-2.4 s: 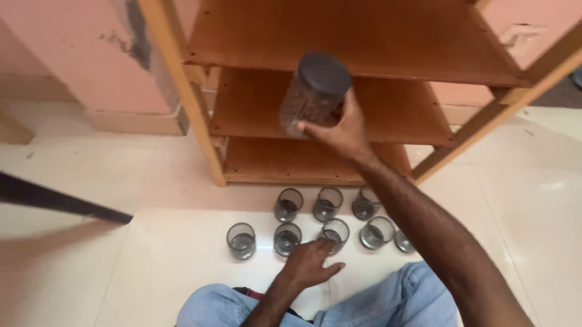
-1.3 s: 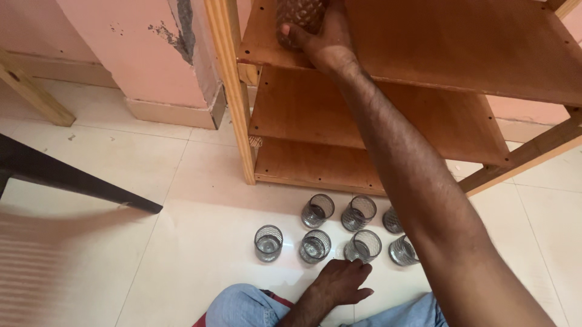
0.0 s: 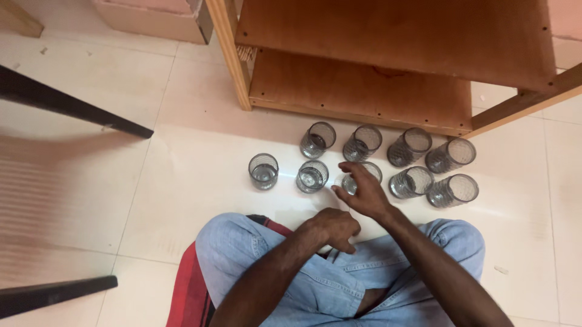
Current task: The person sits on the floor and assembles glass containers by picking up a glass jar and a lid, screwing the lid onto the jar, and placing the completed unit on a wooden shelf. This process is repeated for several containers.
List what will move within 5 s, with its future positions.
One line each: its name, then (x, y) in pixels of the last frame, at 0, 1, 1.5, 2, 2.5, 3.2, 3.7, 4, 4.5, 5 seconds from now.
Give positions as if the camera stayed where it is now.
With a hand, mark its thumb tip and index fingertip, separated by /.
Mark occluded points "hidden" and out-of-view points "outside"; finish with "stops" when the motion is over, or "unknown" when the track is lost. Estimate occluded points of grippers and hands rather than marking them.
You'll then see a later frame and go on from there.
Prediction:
textured glass jar: (317, 140) (315, 138) (319, 132) (322, 133) (319, 127) (315, 109) (313, 107) (314, 108) (326, 115) (341, 135)
round dark grey lid: hidden hidden hidden hidden hidden hidden hidden hidden (382, 128) (412, 127)
left hand: (351, 253)/(350, 237) (345, 258)/(347, 245) (349, 256)/(351, 241) (325, 152)/(320, 141) (320, 148)/(302, 115) (322, 132)/(301, 97) (320, 129)/(303, 92) (320, 131)/(303, 92) (332, 146)/(321, 101) (343, 167)/(335, 121)
right hand: (335, 190)/(342, 166) (315, 151)/(334, 115) (319, 141)/(340, 111) (321, 143)/(340, 113) (315, 139)/(333, 109) (333, 136)/(327, 126) (299, 124)/(296, 118) (312, 138)/(310, 133) (383, 155)/(385, 148) (412, 161)/(417, 157)

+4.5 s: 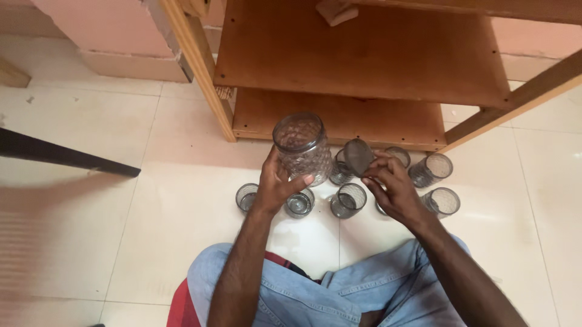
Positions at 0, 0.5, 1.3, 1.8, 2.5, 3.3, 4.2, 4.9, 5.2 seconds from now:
textured glass jar: (303, 150) (317, 167) (319, 180) (322, 182) (324, 181) (330, 180) (336, 188) stops
round dark grey lid: (358, 157) (384, 156) (414, 156) (415, 157) (413, 156) (413, 160) (376, 184) (374, 186) (373, 189)
left hand: (311, 179)/(298, 137) (323, 199)/(313, 154) (321, 212)/(315, 160) (323, 215)/(316, 163) (326, 214)/(316, 160) (321, 212)/(317, 162) (339, 215)/(324, 168) stops
right hand: (363, 182)/(364, 175) (388, 188)/(392, 183) (398, 182)/(448, 130) (399, 185)/(443, 131) (404, 183)/(432, 135) (399, 183)/(430, 129) (386, 218)/(367, 167) (383, 216)/(362, 170) (381, 219)/(361, 170)

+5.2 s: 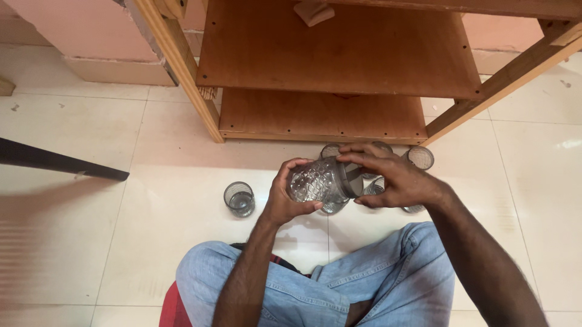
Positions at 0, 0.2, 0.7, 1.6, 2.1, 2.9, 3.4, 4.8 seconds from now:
textured glass jar: (317, 181) (317, 180) (318, 184) (317, 181) (320, 184) (322, 186) (331, 191) (331, 180)
round dark grey lid: (351, 176) (351, 176) (352, 178) (349, 179) (347, 179) (352, 182) (360, 189) (343, 160)
left hand: (320, 206)/(307, 162) (320, 206)/(307, 163) (320, 205)/(309, 164) (310, 194)/(307, 162) (302, 184)/(312, 166) (310, 187)/(314, 167) (318, 190)/(322, 173) (301, 179)/(328, 169)
right hand: (360, 205)/(339, 158) (356, 205)/(340, 155) (353, 203)/(347, 150) (346, 208)/(331, 158) (358, 208)/(332, 179) (351, 207)/(341, 157) (353, 211)/(356, 165) (346, 186)/(347, 139)

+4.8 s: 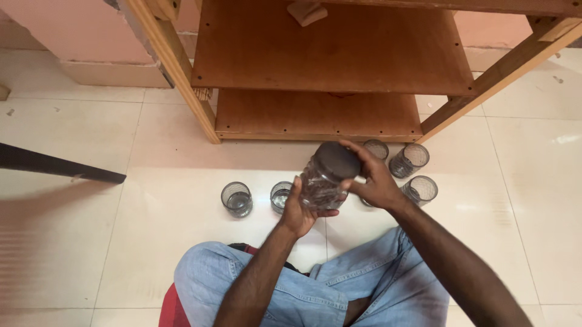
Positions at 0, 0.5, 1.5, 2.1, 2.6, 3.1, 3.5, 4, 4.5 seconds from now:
textured glass jar: (326, 180) (333, 178) (329, 177) (371, 88) outside outside outside outside outside
round dark grey lid: (338, 160) (334, 148) (333, 155) (405, 67) hidden hidden hidden hidden hidden
left hand: (297, 180)/(324, 170) (308, 185)/(330, 175) (307, 188)/(315, 167) (323, 186)/(323, 180) (324, 186)/(323, 180) (325, 188)/(324, 182) (325, 190)/(323, 183) (325, 190)/(323, 182) (320, 188)/(320, 181)
right hand: (340, 186)/(342, 139) (327, 202)/(357, 128) (329, 207)/(339, 151) (345, 135)/(381, 80) outside outside outside outside (339, 94)/(377, 51)

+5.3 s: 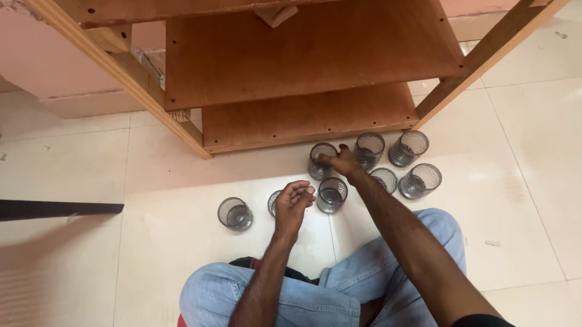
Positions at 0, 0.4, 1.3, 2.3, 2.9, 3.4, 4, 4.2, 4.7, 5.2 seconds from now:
textured glass jar: (322, 161) (322, 161) (319, 163) (314, 183) (306, 182) (307, 184) (303, 183) (309, 182) (315, 186) (316, 195)
round dark grey lid: hidden hidden hidden hidden hidden (329, 186) (356, 160) (361, 155) (334, 170) (329, 191)
left hand: (311, 191)/(309, 185) (310, 180)/(304, 173) (315, 138)/(313, 144) (328, 211)/(305, 165) (329, 207)/(318, 176) (327, 215)/(313, 174) (316, 210)/(297, 175) (319, 211)/(298, 174) (324, 216)/(300, 176) (327, 220)/(305, 179)
right hand: (319, 157)/(342, 147) (325, 147)/(337, 148) (322, 140)/(320, 147) (331, 159)/(313, 169) (336, 171)/(313, 178) (344, 171)/(323, 171) (380, 149)/(346, 147) (387, 141)/(348, 142) (339, 193)/(335, 146) (340, 215)/(310, 176)

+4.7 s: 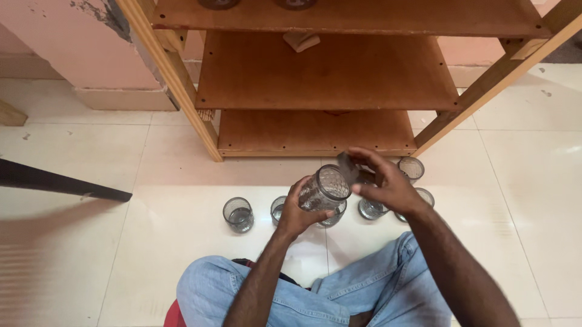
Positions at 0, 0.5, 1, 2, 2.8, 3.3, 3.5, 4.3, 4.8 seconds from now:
textured glass jar: (324, 189) (324, 198) (329, 202) (315, 200) (331, 200) (331, 201) (330, 202) (324, 198) (321, 195)
round dark grey lid: (348, 170) (341, 188) (349, 192) (349, 191) (352, 192) (350, 194) (349, 195) (342, 190) (338, 186)
left hand: (332, 215)/(312, 177) (334, 219)/(316, 181) (335, 220)/(319, 182) (321, 212)/(310, 178) (339, 220)/(324, 183) (338, 222)/(322, 184) (337, 223)/(322, 184) (334, 221)/(316, 181) (333, 219)/(313, 182)
right hand: (352, 189)/(350, 150) (349, 211)/(325, 174) (362, 212)/(329, 182) (357, 213)/(329, 177) (360, 214)/(339, 175) (356, 216)/(335, 176) (356, 216)/(335, 176) (348, 212)/(326, 170) (328, 201)/(335, 169)

